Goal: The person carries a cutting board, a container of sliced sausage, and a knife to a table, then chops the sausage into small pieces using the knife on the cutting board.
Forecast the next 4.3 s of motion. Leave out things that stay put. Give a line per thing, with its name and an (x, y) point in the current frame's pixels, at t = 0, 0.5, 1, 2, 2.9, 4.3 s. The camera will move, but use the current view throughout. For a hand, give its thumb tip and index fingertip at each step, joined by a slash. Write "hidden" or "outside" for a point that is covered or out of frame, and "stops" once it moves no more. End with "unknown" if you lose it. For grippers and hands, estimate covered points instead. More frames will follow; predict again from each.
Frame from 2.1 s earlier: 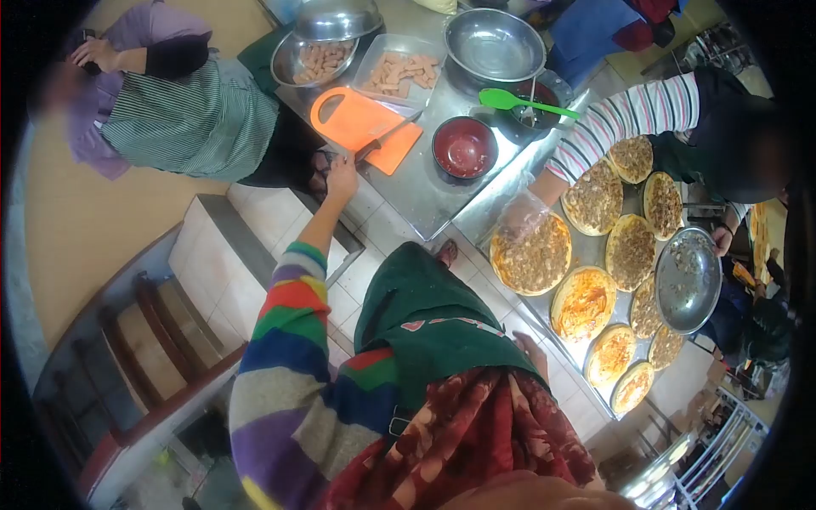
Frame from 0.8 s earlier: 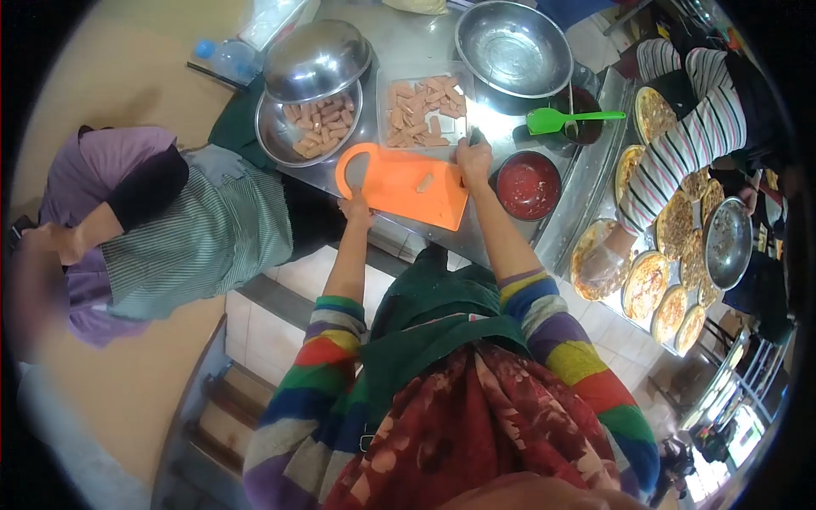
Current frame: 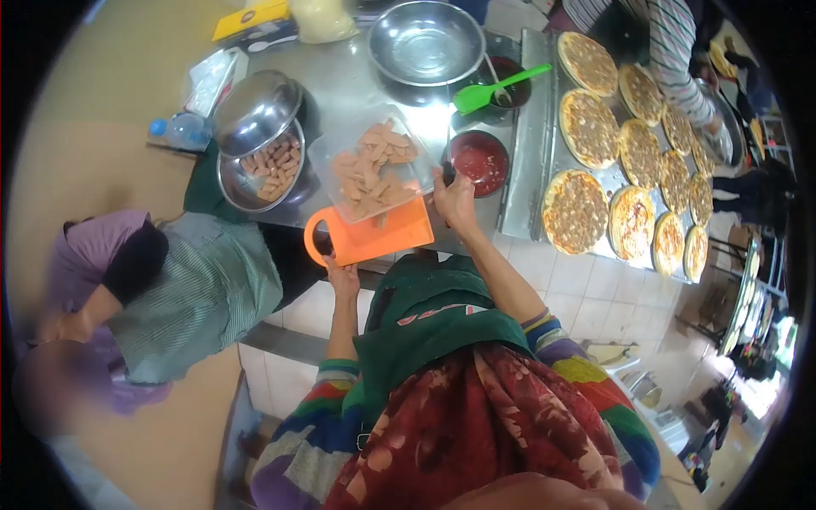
orange cutting board: (372, 231) (372, 235) (562, 230) (715, 313) (732, 353) (739, 343)
clear container of sliced sausage: (372, 167) (576, 233) (661, 350) (689, 359) (698, 385) (713, 395)
black-handled knife: (449, 159) (622, 269) (648, 387) (674, 388) (689, 403) (707, 413)
piece of sausage: (380, 221) (411, 241) (595, 253) (714, 319) (728, 359) (740, 344)
left hand: (321, 255)/(334, 247) (312, 256)/(327, 245) (542, 227)/(543, 225) (728, 292)/(723, 295) (744, 337)/(740, 340) (739, 340)/(738, 339)
right hand: (437, 172)/(437, 181) (603, 279)/(588, 283) (643, 382)/(638, 377) (675, 381)/(671, 380) (693, 396)/(689, 395) (707, 407)/(704, 408)

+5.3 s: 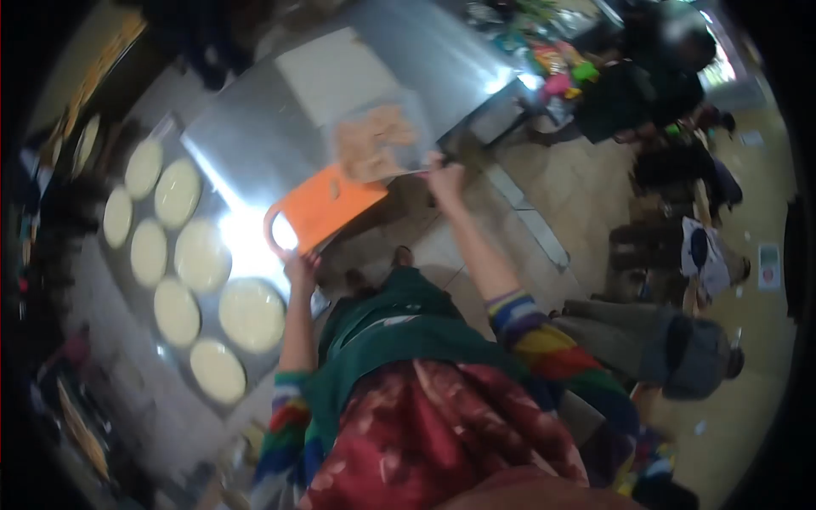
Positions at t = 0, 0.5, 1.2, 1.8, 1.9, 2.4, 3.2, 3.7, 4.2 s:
orange cutting board: (324, 207) (322, 205) (337, 183) (330, 174) stops
clear container of sliced sausage: (379, 140) (291, 121) (295, 129) stops
black-handled knife: (431, 153) (319, 109) (407, 143) (386, 130) (394, 127) (394, 142) (358, 163) stops
piece of sausage: (335, 189) (335, 185) (340, 158) stops
left hand: (286, 245)/(301, 247) (297, 240)/(308, 244) (329, 206)/(330, 209) (328, 193)/(328, 193) (327, 193)/(328, 196) (329, 165)/(325, 167) (336, 159)/(332, 161) stops
right hand: (432, 151)/(426, 169) (320, 118)/(325, 120) (404, 150)/(407, 153) (383, 138)/(384, 148) (389, 131)/(392, 144) (404, 156)/(404, 158) (380, 180)/(370, 163) (380, 178)/(367, 157) (381, 178)/(367, 157)

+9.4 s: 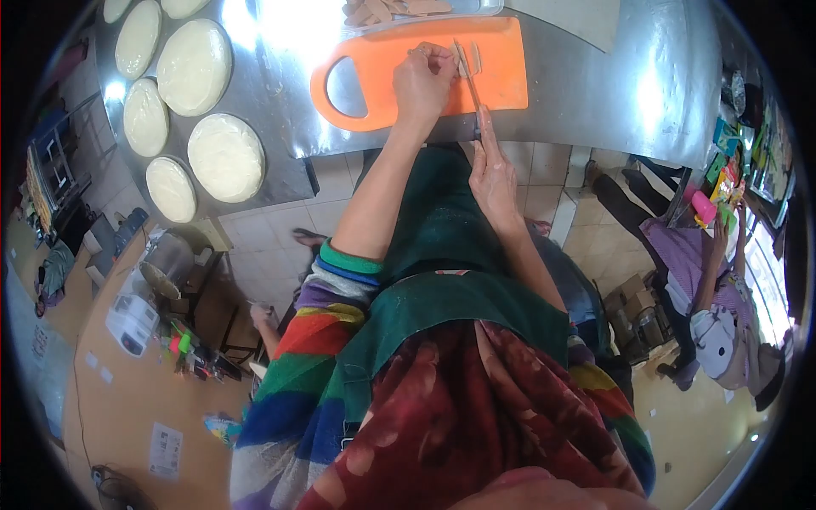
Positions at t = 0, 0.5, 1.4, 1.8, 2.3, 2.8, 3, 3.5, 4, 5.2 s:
black-handled knife: (472, 87) (478, 83) (492, 89) (501, 91) (508, 86) (502, 85) (499, 90) (499, 93) (499, 89) (497, 87)
left hand: (455, 58)/(445, 60) (453, 56)/(444, 59) (476, 66)/(446, 52) (482, 63)/(454, 47) (462, 78)/(454, 53) (462, 72)/(452, 48) (473, 68)/(459, 43) (468, 71)/(460, 51) stops
right hand: (479, 142)/(487, 103) (485, 138)/(493, 99) (493, 149)/(503, 110) (503, 147)/(512, 111) (518, 141)/(526, 105) (519, 139)/(520, 103) (515, 144)/(515, 107) (519, 147)/(516, 110) (525, 144)/(520, 106) (520, 137)/(516, 100)

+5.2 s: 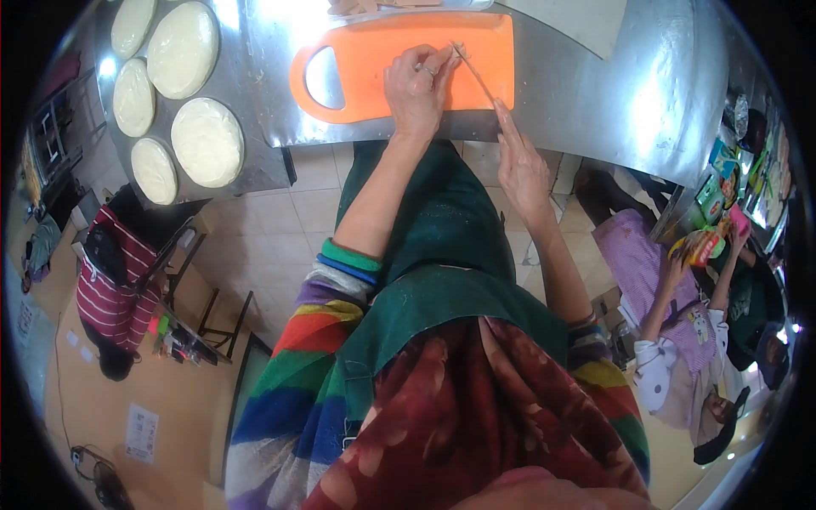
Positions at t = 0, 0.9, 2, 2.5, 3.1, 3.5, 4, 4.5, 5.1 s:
left hand: (454, 65)/(450, 51) (454, 65)/(446, 54) (447, 65)/(442, 56) (446, 68)/(444, 58) (447, 67)/(439, 60) stops

